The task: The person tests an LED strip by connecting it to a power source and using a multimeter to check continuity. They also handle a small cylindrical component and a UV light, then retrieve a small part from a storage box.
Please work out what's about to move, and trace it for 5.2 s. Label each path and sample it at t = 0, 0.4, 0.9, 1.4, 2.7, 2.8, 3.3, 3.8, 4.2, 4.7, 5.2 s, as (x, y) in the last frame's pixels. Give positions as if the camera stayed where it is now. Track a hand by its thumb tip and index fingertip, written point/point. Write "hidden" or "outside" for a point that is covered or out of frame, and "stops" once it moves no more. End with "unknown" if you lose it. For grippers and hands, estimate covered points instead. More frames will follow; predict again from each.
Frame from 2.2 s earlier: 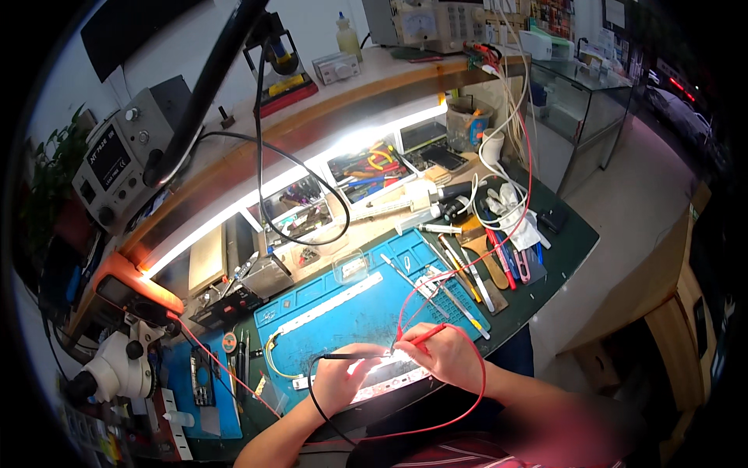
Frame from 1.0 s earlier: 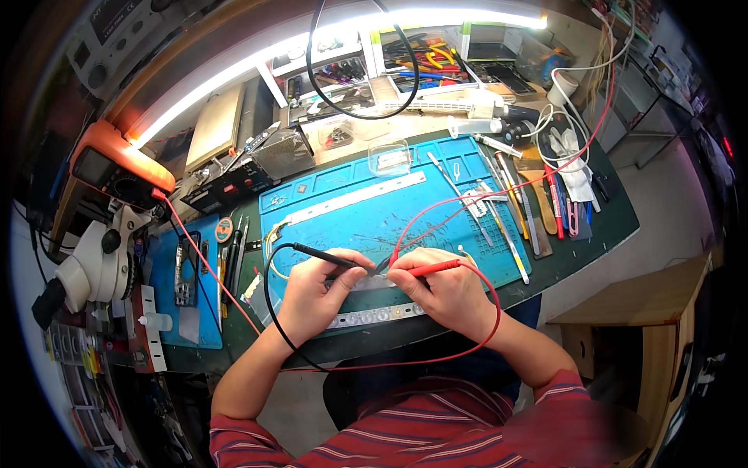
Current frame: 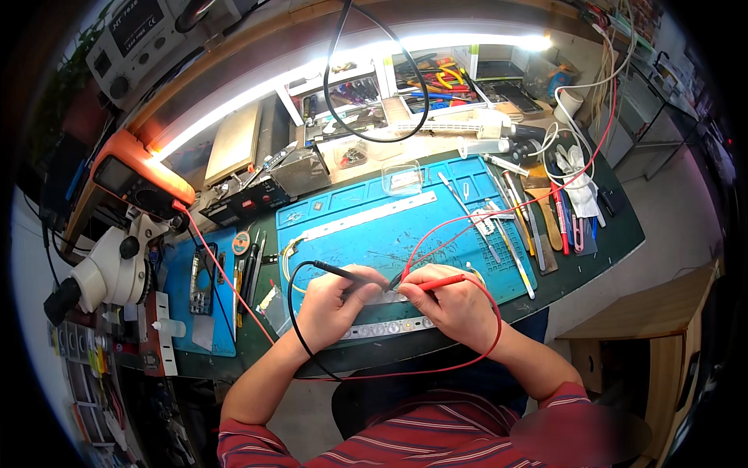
black multimeter probe: (342, 273) (341, 271) (343, 271) (344, 270) (316, 289) (320, 290) (320, 290) (320, 291) (320, 289) (299, 282) (286, 270)
red multimeter probe: (437, 283) (437, 282) (428, 274) (433, 279) (404, 285) (405, 284) (394, 283) (392, 283) (395, 282) (402, 287) (364, 286)
left hand: (374, 287)/(380, 280) (369, 290)/(374, 278) (374, 289)/(377, 281) (375, 289)/(379, 280) (348, 298)/(351, 290) (350, 300)/(353, 291) (348, 299)/(348, 291) (346, 299)/(347, 293) (348, 299)/(348, 292) (333, 287)/(336, 281) (311, 279)/(314, 274)
right hand: (402, 291)/(409, 287) (403, 290)/(411, 288) (398, 290)/(407, 283) (402, 289)/(409, 287) (372, 297)/(379, 292) (373, 296)/(379, 291) (371, 294)/(376, 290) (367, 295)/(375, 294) (369, 295)/(378, 295) (369, 297)/(375, 291) (333, 299)/(343, 294)

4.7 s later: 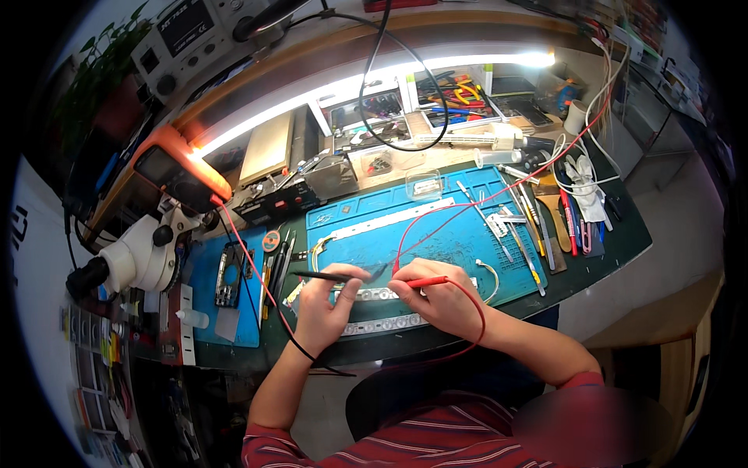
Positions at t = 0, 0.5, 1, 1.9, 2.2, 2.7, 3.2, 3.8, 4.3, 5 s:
black multimeter probe: (327, 276) (315, 265) (335, 264) (354, 257) (355, 256) (351, 254) (348, 252) (350, 250) (341, 265) (342, 274)
red multimeter probe: (423, 282) (388, 281) (446, 308) (441, 262) (438, 266) (441, 267) (436, 265) (407, 271) (383, 276) (384, 271)
white LED strip with lenses and connector wire: (383, 292) (383, 292) (402, 281) (422, 278) stops
left hand: (359, 281)/(362, 277) (338, 274)/(341, 270) (358, 271)/(364, 267) (379, 268)/(384, 263) (381, 268)/(384, 262) (384, 269)/(388, 263) (388, 270)/(390, 257) (376, 266)/(376, 260) (371, 274)/(372, 269) (368, 277)/(373, 269)
right hand: (392, 290)/(398, 286) (359, 291)/(368, 288) (412, 303)/(411, 286) (408, 267)/(410, 266) (407, 270)/(411, 268) (413, 271)/(413, 268) (412, 271)/(413, 266) (392, 265)/(405, 261) (381, 278)/(397, 267) (385, 276)/(398, 268)

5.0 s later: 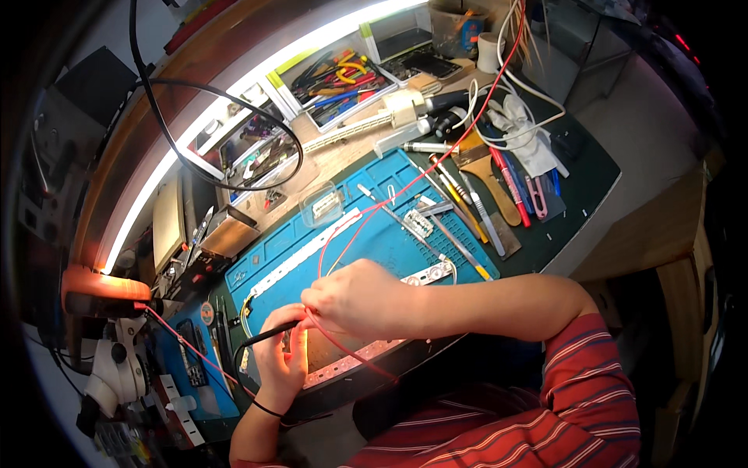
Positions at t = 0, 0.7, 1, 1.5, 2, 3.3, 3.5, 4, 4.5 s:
black multimeter probe: (273, 332) (271, 326) (269, 328) (275, 330) (275, 331) (277, 330) (277, 329) (285, 328) (294, 323)
red multimeter probe: (311, 316) (296, 298) (301, 299) (314, 302) (314, 302) (316, 297) (317, 296) (325, 294) (334, 290)
left hand: (300, 324)/(302, 316) (300, 323)/(299, 316) (301, 322)/(302, 315) (302, 323)/(305, 313) (303, 323)/(304, 315) (305, 321)/(305, 315) (304, 322)/(306, 314) (309, 322)/(310, 312) (315, 322)/(315, 311)

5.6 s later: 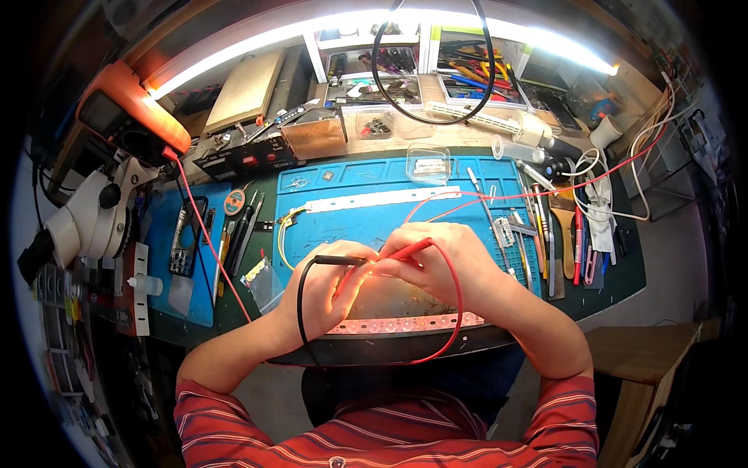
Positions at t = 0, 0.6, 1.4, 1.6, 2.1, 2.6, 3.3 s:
black multimeter probe: (341, 260) (340, 260) (331, 261) (331, 261) (319, 259) (320, 265) (321, 274)
red multimeter probe: (407, 250) (406, 250) (393, 252) (392, 252) (378, 252) (339, 292) (336, 281)
left hand: (365, 271)/(371, 259) (363, 269)/(371, 258) (356, 269)/(367, 258) (359, 270)/(365, 261) (350, 265)/(356, 261) (354, 273)/(355, 255) (341, 253)/(344, 238)
right hand: (377, 272)/(392, 260) (378, 273)/(390, 260) (371, 271)/(385, 259) (369, 273)/(386, 259) (359, 271)/(381, 257) (361, 290)/(367, 265) (587, 270)/(593, 279)

